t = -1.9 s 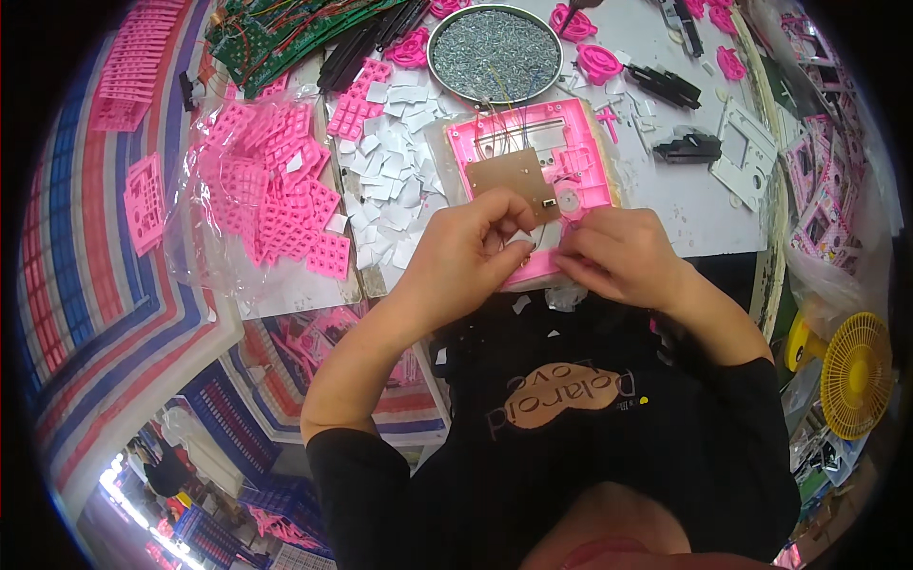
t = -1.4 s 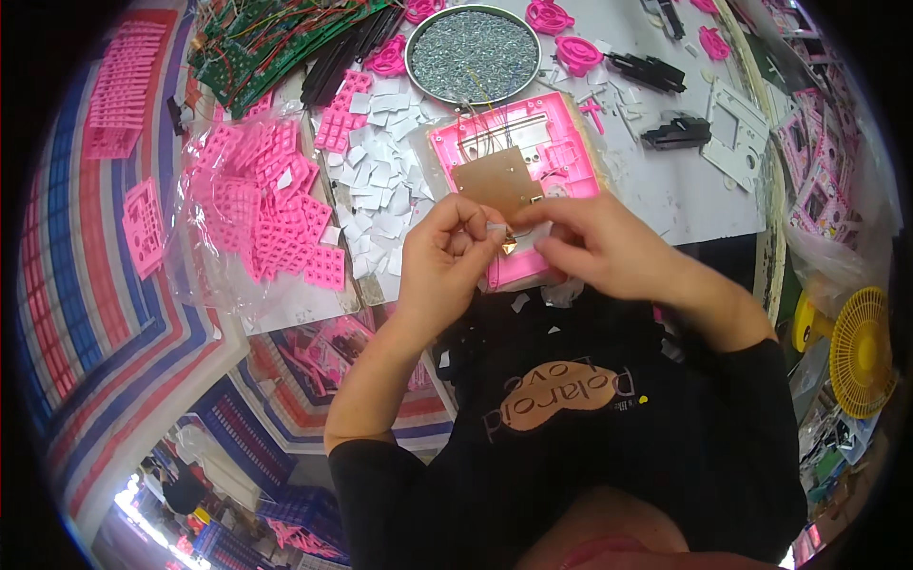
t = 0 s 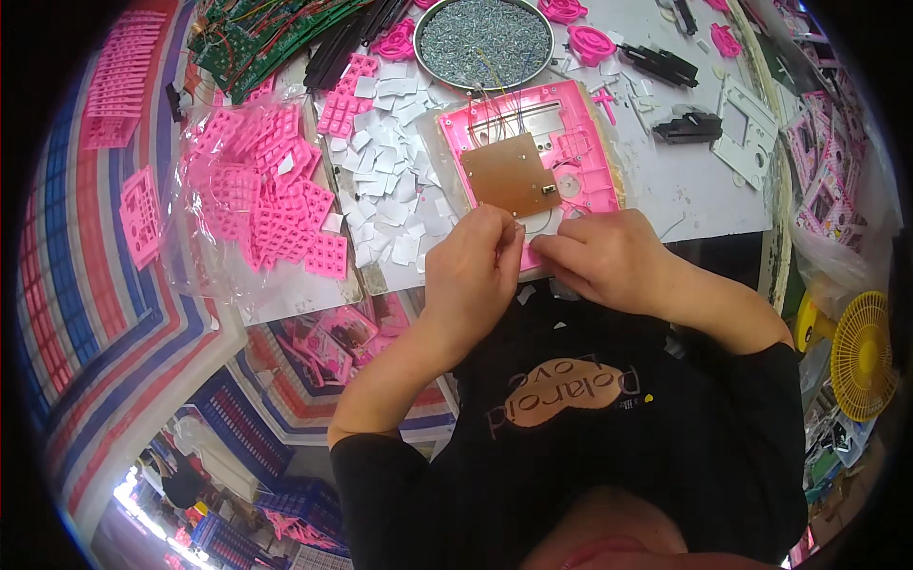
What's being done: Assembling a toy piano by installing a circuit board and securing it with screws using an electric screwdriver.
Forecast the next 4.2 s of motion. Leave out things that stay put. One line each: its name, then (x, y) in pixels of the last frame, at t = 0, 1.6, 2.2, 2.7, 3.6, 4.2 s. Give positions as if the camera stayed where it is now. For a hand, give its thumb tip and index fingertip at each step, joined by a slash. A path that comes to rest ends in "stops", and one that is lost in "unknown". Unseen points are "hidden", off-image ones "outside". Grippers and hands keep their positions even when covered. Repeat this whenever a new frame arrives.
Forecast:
left hand: (520, 230)/(506, 231) (495, 232)/(493, 221) (539, 261)/(541, 247) (565, 226)/(575, 212) (551, 271)/(576, 249) (563, 279)/(599, 245)
right hand: (552, 266)/(548, 252) (558, 270)/(520, 235) (596, 249)/(601, 237) (604, 266)/(603, 251) (607, 253)/(608, 236) (590, 172)/(583, 155)

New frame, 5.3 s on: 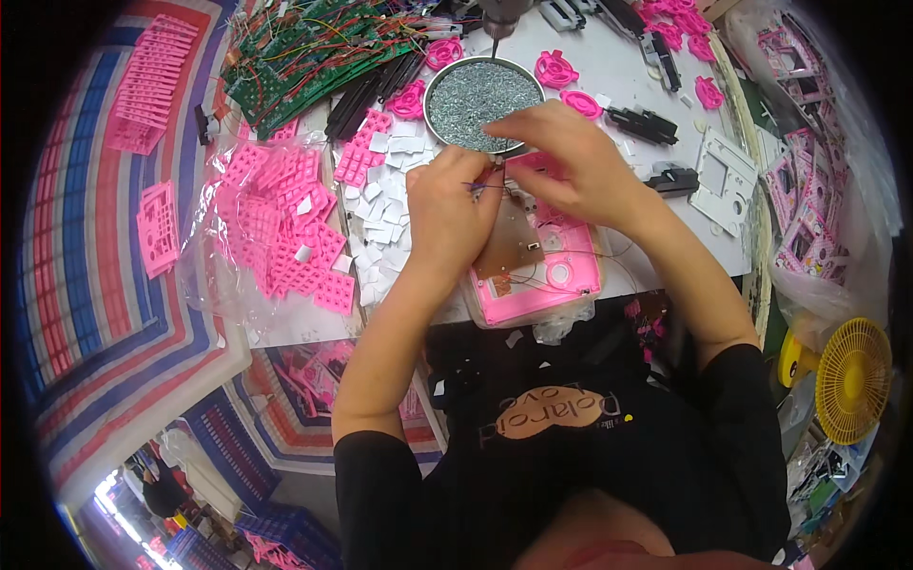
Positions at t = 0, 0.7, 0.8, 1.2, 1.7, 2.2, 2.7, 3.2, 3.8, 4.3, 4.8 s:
left hand: (501, 176)/(496, 169) (507, 205)/(516, 199) (501, 211)/(510, 206) (499, 207)/(502, 185) (509, 215)/(515, 208) (509, 214)/(506, 210) (523, 204)/(521, 201) (525, 201)/(520, 192) (515, 201)/(517, 192) (525, 216)/(533, 205) (495, 202)/(494, 194)
right hand: (523, 164)/(507, 137) (524, 160)/(534, 166) (533, 166)/(543, 164) (539, 244)/(539, 232) (546, 240)/(546, 231) (534, 223)/(541, 218) (547, 237)/(560, 233) (553, 227)/(554, 213) (547, 212)/(545, 201) (562, 230)/(549, 218) (552, 231)/(538, 213)

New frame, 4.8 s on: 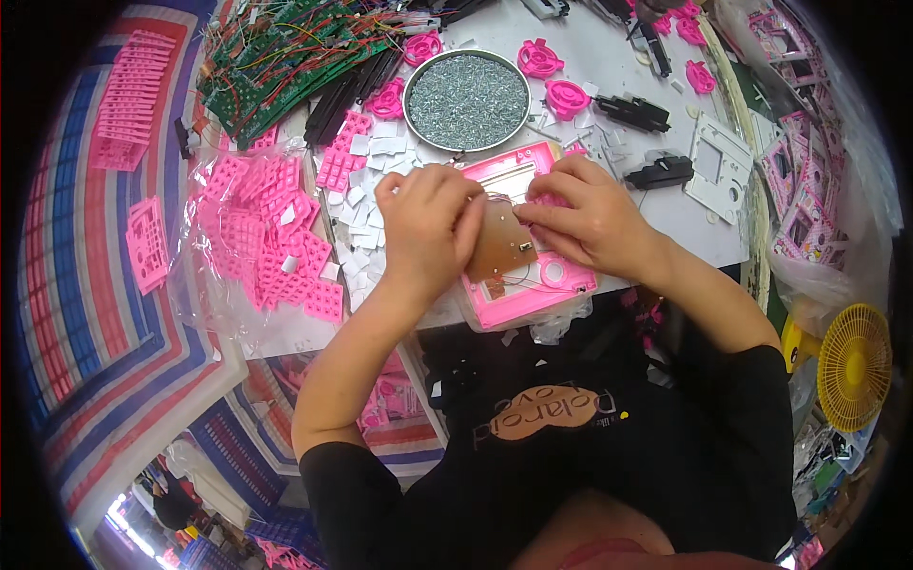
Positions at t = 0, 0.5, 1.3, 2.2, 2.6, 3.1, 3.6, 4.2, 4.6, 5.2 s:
black and grey plastic part: (659, 172) (659, 172) (659, 172) (659, 172) (659, 172) (659, 172) (659, 172) (659, 172) (659, 154) (507, 217)
left hand: (481, 201)/(479, 193) (492, 206)/(490, 197) (482, 215)/(483, 192) (377, 246)/(375, 258) (435, 225)/(423, 221) (449, 172)/(439, 162) (473, 205)/(461, 201) (464, 214)/(457, 212) (476, 222)/(476, 211) (465, 213)/(464, 205)
right hand: (542, 228)/(526, 210) (532, 225)/(523, 204) (530, 226)/(523, 200) (515, 238)/(490, 208) (514, 258)/(489, 230) (512, 275)/(490, 243) (511, 215)/(502, 190) (563, 263)/(540, 238) (670, 183)/(668, 149) (527, 238)/(501, 179)

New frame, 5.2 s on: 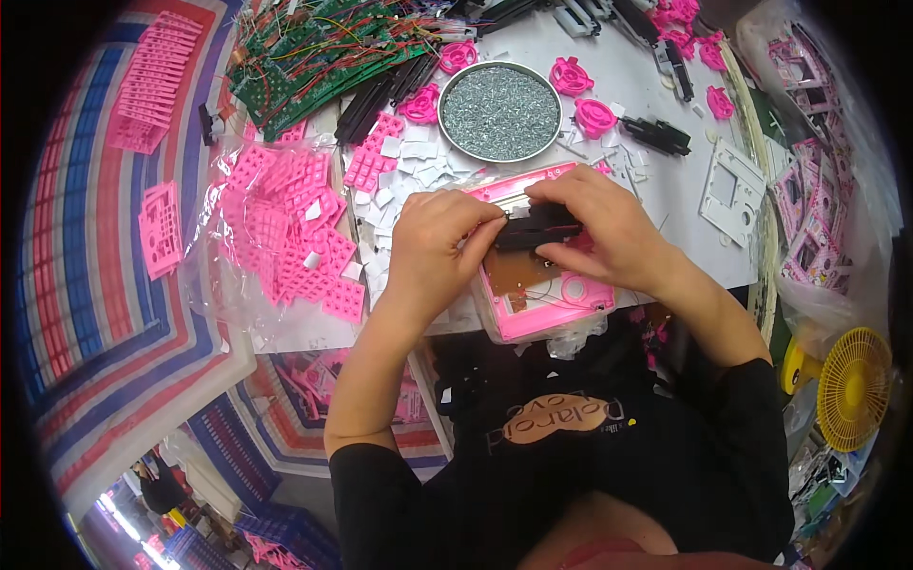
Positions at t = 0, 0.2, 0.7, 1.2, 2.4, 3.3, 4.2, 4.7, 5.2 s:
black and grey plastic part: (536, 228) (531, 231) (520, 245) (517, 261) (529, 251) (545, 242) (534, 248) (550, 250) (552, 255)
dark grey electric screwdriver: (583, 21) (583, 21) hidden hidden hidden (771, 236) (731, 250) (707, 294) (706, 209)
left hand: (494, 222)/(494, 213) (497, 223)/(495, 214) (497, 245)/(495, 234) (505, 244)/(500, 234) (480, 126)/(468, 122) (534, 259)/(533, 223) (525, 276)/(506, 232) (536, 281)/(508, 238) (539, 281)/(516, 245)
right hand: (552, 250)/(534, 191) (549, 255)/(530, 199) (546, 256)/(523, 231) (551, 278)/(537, 251) (717, 22)/outside (679, 264)/(656, 163) (578, 291)/(572, 215) (557, 317)/(558, 253) (535, 303)/(491, 218)

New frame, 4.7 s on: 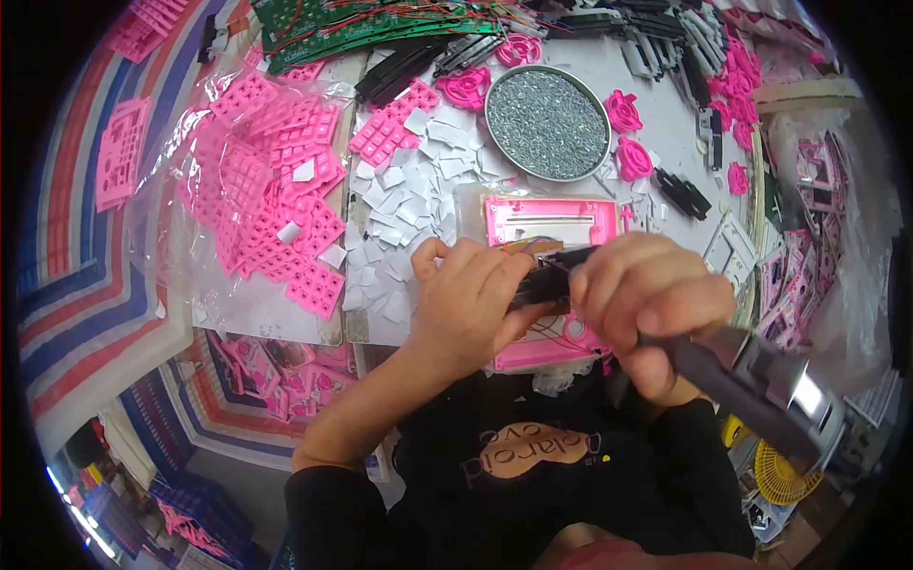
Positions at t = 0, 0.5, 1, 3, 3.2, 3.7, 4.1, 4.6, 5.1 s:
black and grey plastic part: (549, 278) (550, 283) (564, 242) (545, 287) (541, 287) (556, 279) (550, 283) (544, 281) (554, 281)
dark grey electric screwdriver: (728, 370) (744, 293) (749, 35) (749, 35) (749, 35) (749, 35) (749, 35) hidden hidden
left hand: (542, 312)/(530, 262) (545, 312)/(535, 271) (536, 305)/(505, 241) (536, 262)/(530, 251) (533, 253)/(529, 248) (531, 283)/(537, 244) (528, 311)/(540, 259) (522, 309)/(531, 258) (546, 194)/(552, 112)
right hand: (632, 386)/(655, 321) (596, 360)/(584, 256) (591, 275)/(585, 227) (584, 294)/(570, 264) (583, 294)/(570, 261) (585, 299)/(572, 256) (585, 297)/(571, 256) (614, 286)/(612, 235) unknown

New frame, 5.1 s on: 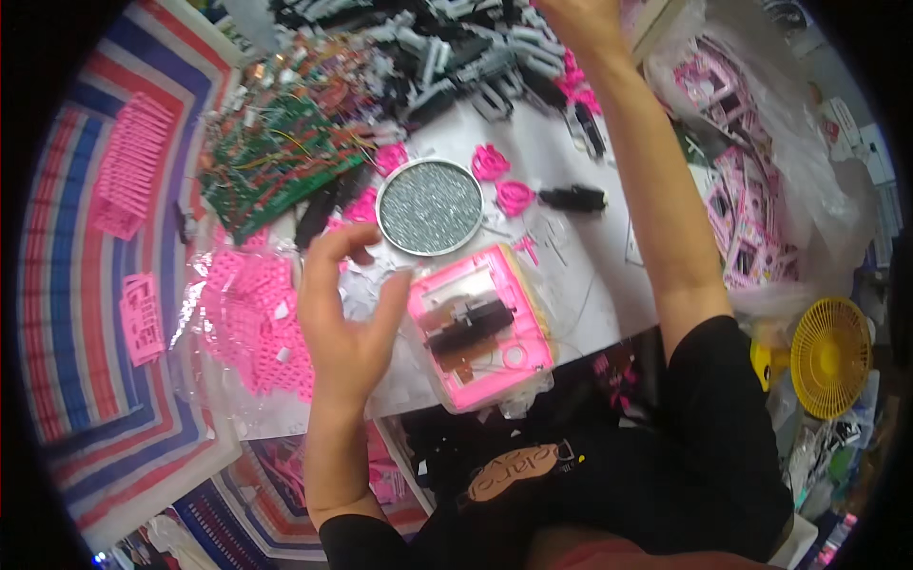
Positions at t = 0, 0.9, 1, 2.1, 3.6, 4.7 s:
black and grey plastic part: (471, 325) (471, 325) (471, 325) (474, 328) (598, 240) (598, 240)
dark grey electric screwdriver: hidden (521, 213) (513, 245) (368, 332) (640, 69) hidden
left hand: (410, 273)/(382, 225) (461, 345)/(393, 264) (465, 353)/(414, 288) (474, 352)/(452, 326) (458, 318)/(452, 316) (458, 321)/(455, 319)
right hand: outside (451, 269)/(446, 217) (457, 282)/(456, 230) (477, 374)/(455, 287) (492, 320)/(481, 296) (487, 317)/(470, 279)

